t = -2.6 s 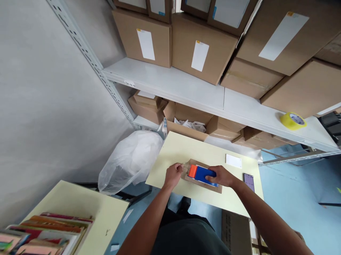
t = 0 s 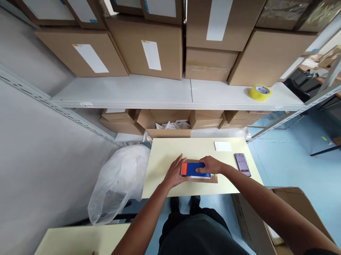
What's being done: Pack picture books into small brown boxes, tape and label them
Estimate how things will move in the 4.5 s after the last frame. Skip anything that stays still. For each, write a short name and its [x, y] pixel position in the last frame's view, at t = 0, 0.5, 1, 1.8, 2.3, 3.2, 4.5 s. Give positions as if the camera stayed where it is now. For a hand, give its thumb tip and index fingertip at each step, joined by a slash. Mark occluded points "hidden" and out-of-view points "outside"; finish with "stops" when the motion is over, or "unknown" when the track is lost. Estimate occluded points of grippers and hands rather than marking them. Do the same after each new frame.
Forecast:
small brown cardboard box: [199, 172] [199, 172] [201, 171] [191, 171] stops
orange and blue tape dispenser: [195, 170] [214, 170] [224, 172] [226, 170] [219, 170] [229, 167] [229, 167]
left hand: [189, 178]/[187, 158] [187, 177]/[186, 158] [192, 178]/[190, 158] [182, 182]/[189, 165] [181, 181]/[189, 167] [182, 182]/[189, 165] [181, 181]/[184, 161]
right hand: [197, 172]/[202, 171] [217, 174]/[220, 171] [224, 174]/[230, 172] [226, 172]/[232, 171] [219, 172]/[223, 170] [211, 174]/[215, 162] [204, 178]/[204, 167]

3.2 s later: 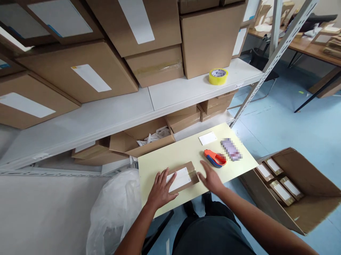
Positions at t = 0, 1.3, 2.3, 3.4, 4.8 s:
orange and blue tape dispenser: [215, 159] [215, 159] [211, 163] [212, 188] [203, 174]
left hand: [176, 192]/[176, 174] [173, 192]/[171, 171] [162, 187]/[164, 189] [203, 181]/[200, 188] [188, 157]/[187, 160]
right hand: [200, 173]/[200, 160] [193, 181]/[192, 169] [215, 170]/[213, 167] [220, 198]/[213, 190] [207, 171]/[208, 180]

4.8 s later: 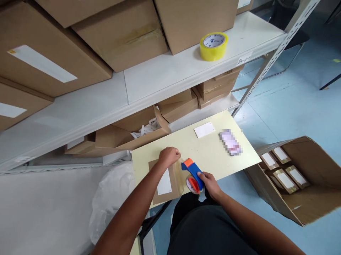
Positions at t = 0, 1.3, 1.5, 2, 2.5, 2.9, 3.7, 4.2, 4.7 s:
orange and blue tape dispenser: [193, 175] [188, 172] [194, 183] [202, 197] [208, 194] [201, 193] [196, 189] [198, 180] [201, 197]
left hand: [178, 155]/[177, 158] [171, 153]/[171, 158] [170, 153]/[170, 158] [170, 157]/[168, 155] [184, 194]/[189, 178] [186, 184]/[188, 172] [170, 157]/[165, 152] [183, 169]/[185, 163] [160, 152]/[163, 150]
right hand: [197, 172]/[199, 180] [191, 162]/[188, 168] [197, 173]/[193, 179] [203, 186]/[203, 195] [209, 182]/[206, 191] [203, 182]/[201, 189] [199, 178]/[195, 183] [201, 171]/[196, 176] [203, 185]/[202, 193]

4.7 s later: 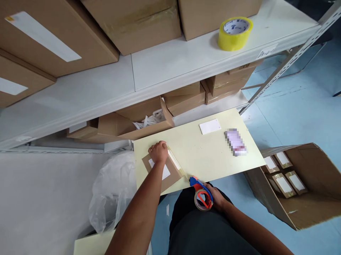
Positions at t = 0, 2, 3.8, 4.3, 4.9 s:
small brown cardboard box: [162, 169] [162, 162] [163, 163] [177, 160] [177, 162]
orange and blue tape dispenser: [201, 193] hidden [211, 154] stops
left hand: [163, 145]/[166, 144] [173, 144]/[175, 143] [154, 164]/[148, 160] [158, 175]/[153, 166] [162, 177]/[155, 168]

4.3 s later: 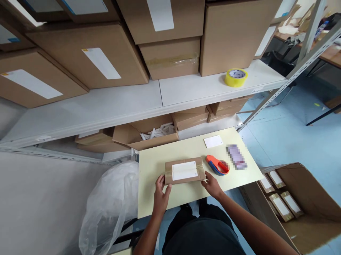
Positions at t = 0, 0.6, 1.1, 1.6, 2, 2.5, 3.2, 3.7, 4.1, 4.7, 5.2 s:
orange and blue tape dispenser: [217, 165] [216, 164] [216, 118] [203, 83] stops
white adhesive label: [213, 142] [213, 142] [213, 142] [213, 142] [213, 142] [213, 142] [214, 139] [204, 140] [202, 141] [199, 145] [190, 140]
left hand: [169, 183]/[162, 174] [172, 186]/[164, 177] [170, 186]/[164, 177] [171, 184]/[164, 177] [183, 166]/[181, 159] [212, 147]/[211, 144] [211, 145]/[211, 146] [202, 135]/[200, 138] [195, 139]/[194, 139] [192, 146]/[192, 148] [181, 147]/[183, 147]
right hand: [203, 182]/[200, 170] [218, 172]/[215, 165] [222, 130]/[220, 127] [209, 87]/[206, 82] [216, 136]/[212, 133] [215, 153]/[214, 147] [217, 145]/[217, 140] [210, 149]/[208, 140] [215, 144]/[208, 137] [205, 136]/[208, 131] [204, 133]/[204, 131]

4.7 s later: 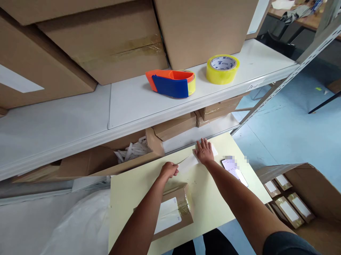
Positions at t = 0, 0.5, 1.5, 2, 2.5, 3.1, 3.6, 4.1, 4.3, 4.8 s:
white adhesive label: [187, 164] [163, 177] outside outside outside outside outside outside outside outside
white label backing paper: hidden hidden hidden hidden hidden hidden [94, 200] [99, 169] hidden hidden
left hand: [178, 166]/[178, 169] [145, 195]/[150, 194] outside unknown

